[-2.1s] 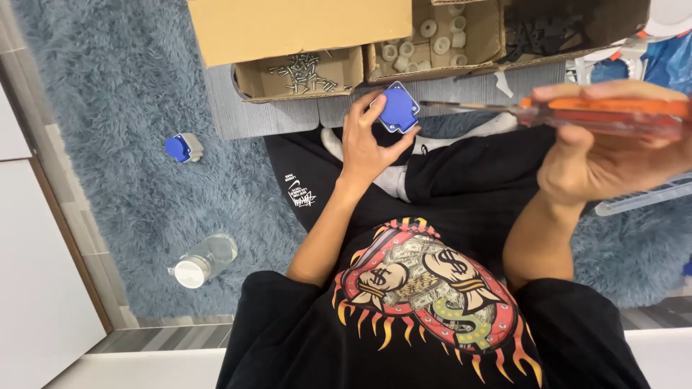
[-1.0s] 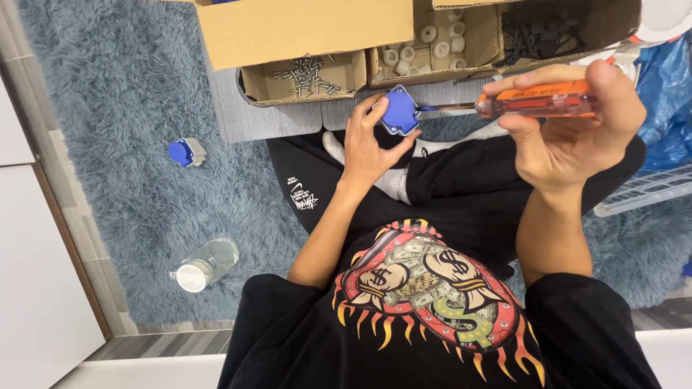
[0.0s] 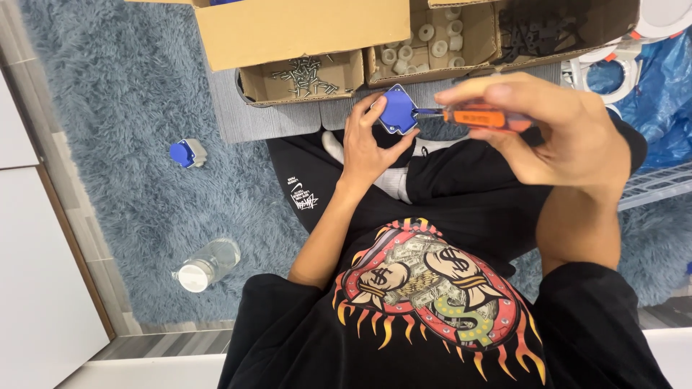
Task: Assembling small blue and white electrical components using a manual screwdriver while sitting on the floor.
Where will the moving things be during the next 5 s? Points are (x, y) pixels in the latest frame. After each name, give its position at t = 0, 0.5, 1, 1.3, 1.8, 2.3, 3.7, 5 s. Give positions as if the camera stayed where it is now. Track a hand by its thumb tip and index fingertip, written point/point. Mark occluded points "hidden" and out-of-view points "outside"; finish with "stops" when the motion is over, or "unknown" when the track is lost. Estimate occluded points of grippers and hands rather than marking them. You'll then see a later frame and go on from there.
orange-handled screwdriver: (474, 116) (470, 101) (465, 95) (457, 106) (462, 95) (461, 110) (466, 132) (447, 173)
left hand: (414, 131)/(382, 100) (415, 131)/(382, 101) (415, 132)/(382, 102) (415, 131)/(382, 102) (415, 131)/(382, 102) (415, 131)/(383, 102) (414, 131)/(382, 102) (417, 146)/(379, 100)
right hand: (475, 123)/(489, 88) (436, 97)/(498, 63) (477, 108)/(476, 61) (482, 94)/(466, 80) (431, 79)/(483, 50) (463, 115)/(453, 84) (501, 110)/(445, 121) (452, 167)/(461, 161)

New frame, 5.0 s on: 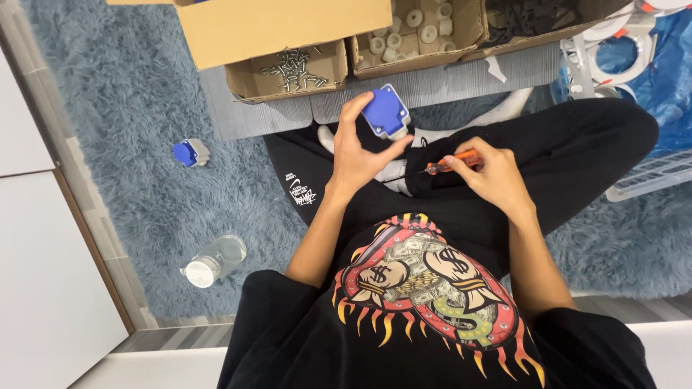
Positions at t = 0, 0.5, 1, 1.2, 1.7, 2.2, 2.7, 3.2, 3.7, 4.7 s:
orange-handled screwdriver: (443, 165) (451, 154) (435, 122) stops
blue and white socket assembly: (386, 113) (403, 155) (411, 163) (407, 157) (400, 161) (402, 165) (403, 161) (415, 161) (412, 165) (407, 163)
left hand: (409, 138)/(366, 93) (425, 186)/(395, 121) (428, 191)/(408, 141) (425, 190)/(401, 126) (396, 156)/(400, 136) (408, 169)/(405, 143) (391, 154)/(400, 138) (409, 169)/(407, 147) (396, 160)/(403, 142) (398, 162)/(403, 137)
right hand: (449, 158)/(457, 153) (446, 156)/(452, 144) (435, 152)/(424, 135) (422, 167)/(428, 132) (412, 189)/(414, 141) (411, 174)/(410, 140) (409, 185)/(402, 166) (433, 153)/(418, 132) (408, 186)/(411, 158) (410, 188)/(407, 160)

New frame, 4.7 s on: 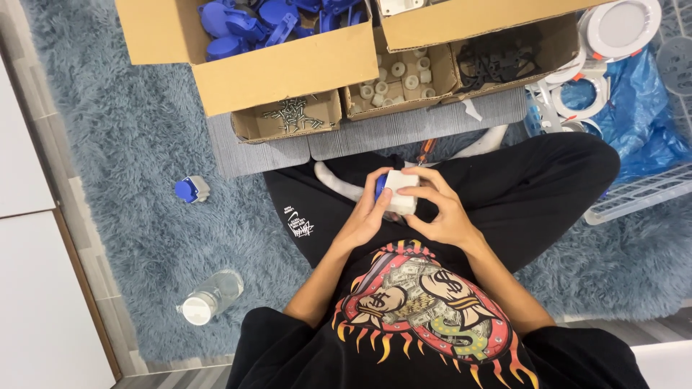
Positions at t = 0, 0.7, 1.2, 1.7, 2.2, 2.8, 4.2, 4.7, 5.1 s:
blue and white socket assembly: (398, 191) (399, 192) (406, 194) (407, 193) (403, 190) (569, 146) hidden hidden hidden
blue socket cover with black core: hidden hidden hidden hidden hidden hidden hidden (365, 154) (379, 153)
left hand: (389, 190)/(393, 168) (405, 206)/(394, 167) (404, 205)/(398, 177) (411, 212)/(398, 172) (407, 212)/(392, 169) (398, 185)/(393, 160) unknown
right hand: (402, 214)/(398, 188) (409, 205)/(409, 172) (419, 185)/(407, 158) (404, 207)/(407, 178) (400, 215)/(405, 174) (553, 160)/(591, 127) (582, 91)/(591, 80) (479, 50)/(481, 38) (475, 68)/(480, 46)

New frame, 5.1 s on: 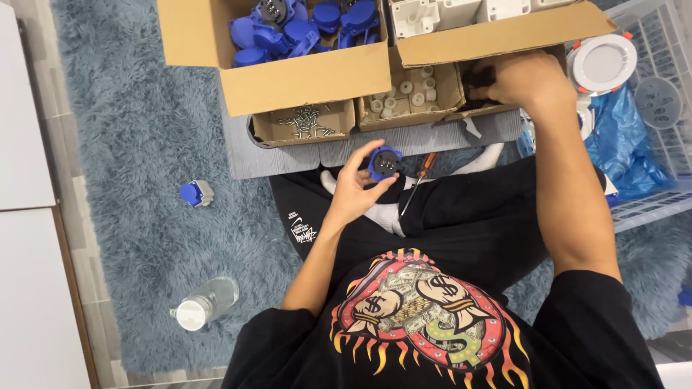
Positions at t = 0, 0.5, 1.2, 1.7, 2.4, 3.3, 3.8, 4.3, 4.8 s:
blue socket cover with black core: (385, 163) (390, 154) stops
black square gasket: hidden hidden (504, 90) (426, 174) (392, 182) (391, 145) stops
left hand: (394, 179)/(382, 142) (408, 171)/(379, 139) (406, 171)/(377, 133) (379, 183)/(372, 158) (377, 186)/(383, 186) (381, 153)/(386, 147) (381, 155)/(385, 150) (385, 156)/(386, 152) (382, 158)/(383, 155)
right hand: (474, 93)/(478, 74) (500, 85)/(503, 84) (502, 91)/(510, 81) (432, 171)/(431, 158) (410, 171)/(409, 160) (404, 147)/(402, 146) (402, 148)/(402, 147) (399, 147)/(399, 145) (401, 153)/(399, 152)

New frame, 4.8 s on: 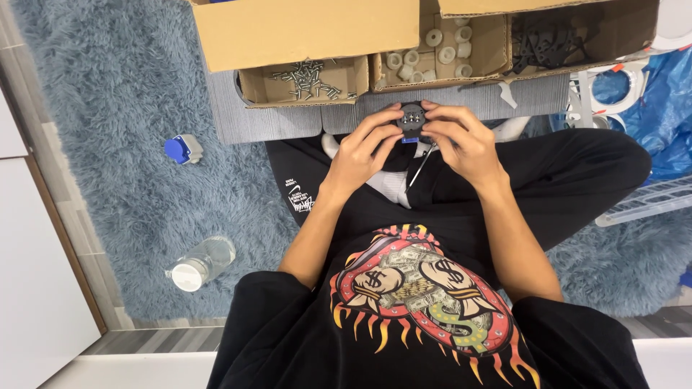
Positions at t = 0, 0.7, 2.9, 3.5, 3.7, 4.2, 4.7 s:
blue socket cover with black core: (411, 121) (410, 122) (370, 168) (379, 151) (397, 154) (415, 156) (412, 161)
black square gasket: (411, 120) (410, 125) (376, 169) (394, 152) hidden hidden hidden
white socket housing: hidden hidden outside (428, 140) (422, 145) (428, 142) (414, 143)
left hand: (401, 133)/(402, 130) (402, 140)/(401, 137) (380, 193)/(365, 152) (383, 176)/(367, 125) (406, 176)/(397, 133) (418, 174)/(426, 143) (421, 192)/(418, 128)
right hand: (424, 127)/(422, 125) (428, 133)/(426, 133) outside (419, 163)/(441, 116) (406, 169)/(429, 123) (402, 175)/(426, 130) (399, 176)/(423, 135)

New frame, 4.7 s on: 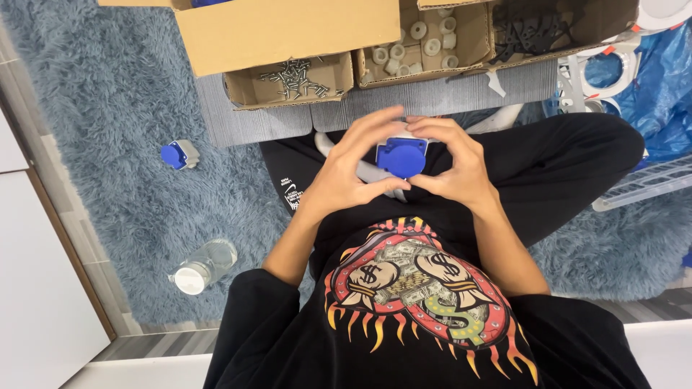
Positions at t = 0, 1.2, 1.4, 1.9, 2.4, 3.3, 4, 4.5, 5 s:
blue socket cover with black core: (402, 158) (387, 168) (381, 168) (372, 167) (361, 159) (370, 159) (380, 173) (397, 188) (389, 193)
white socket housing: (403, 139) (389, 143) (382, 141) (373, 140) (371, 140) (376, 136) (379, 145) (390, 161) (388, 162)
white threaded cable gland: hidden hidden hidden hidden (424, 42) (407, 143) (411, 149) (417, 153) (420, 161)
left hand: (413, 187)/(405, 125) (401, 186)/(379, 126) (395, 178)/(370, 117) (375, 173)/(360, 130) (365, 169)/(363, 119) (378, 168)/(365, 116) (396, 190)/(369, 122) (415, 202)/(380, 136) (409, 211)/(379, 136)
right hand: (390, 173)/(412, 132) (423, 166)/(410, 128) (437, 75)/(435, 51) (445, 42)/(442, 31) (425, 49)/(415, 34) (411, 149)/(409, 140) (409, 150)/(409, 140) (425, 147)/(412, 151) (422, 173)/(414, 151)

